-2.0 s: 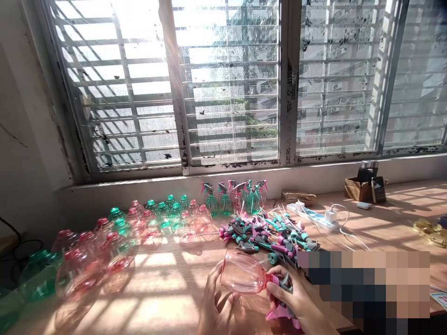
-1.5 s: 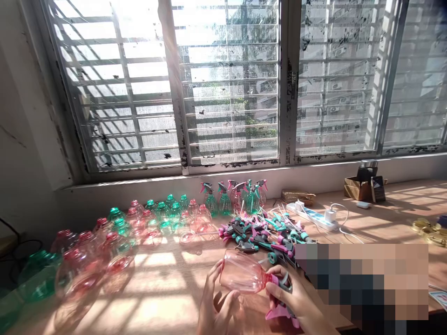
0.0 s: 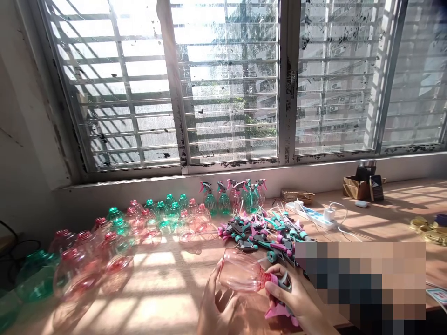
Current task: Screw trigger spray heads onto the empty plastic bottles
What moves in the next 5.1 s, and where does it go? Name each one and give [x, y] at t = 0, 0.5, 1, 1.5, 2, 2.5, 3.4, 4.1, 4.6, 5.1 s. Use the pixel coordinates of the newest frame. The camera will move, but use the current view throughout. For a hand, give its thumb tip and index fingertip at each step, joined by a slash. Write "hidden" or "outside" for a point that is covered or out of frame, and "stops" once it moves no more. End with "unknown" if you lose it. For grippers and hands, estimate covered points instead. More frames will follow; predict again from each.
translucent pink plastic bottle: [241, 272] [244, 272] [243, 271] [242, 271] [241, 270] [241, 273] [245, 276] [247, 279] [241, 308] [219, 291]
pink and grey trigger spray head: [281, 288] [282, 288] [282, 288] [280, 288] [279, 288] [279, 295] [282, 293] [285, 294] outside [265, 288]
left hand: [233, 289]/[222, 264] [228, 288]/[222, 267] [231, 290]/[222, 266] [230, 289]/[223, 266] [228, 286]/[220, 266] [232, 287]/[222, 267] [234, 290]/[227, 267] [228, 282]/[230, 269] [202, 278]/[219, 259] [191, 279]/[202, 264]
right hand: [266, 284]/[268, 280] [268, 277]/[269, 279] [267, 282]/[268, 279] [266, 284]/[267, 279] [266, 283]/[268, 280] [265, 287]/[267, 283] [269, 280]/[271, 290] [273, 275]/[276, 295] outside/[272, 309] unknown

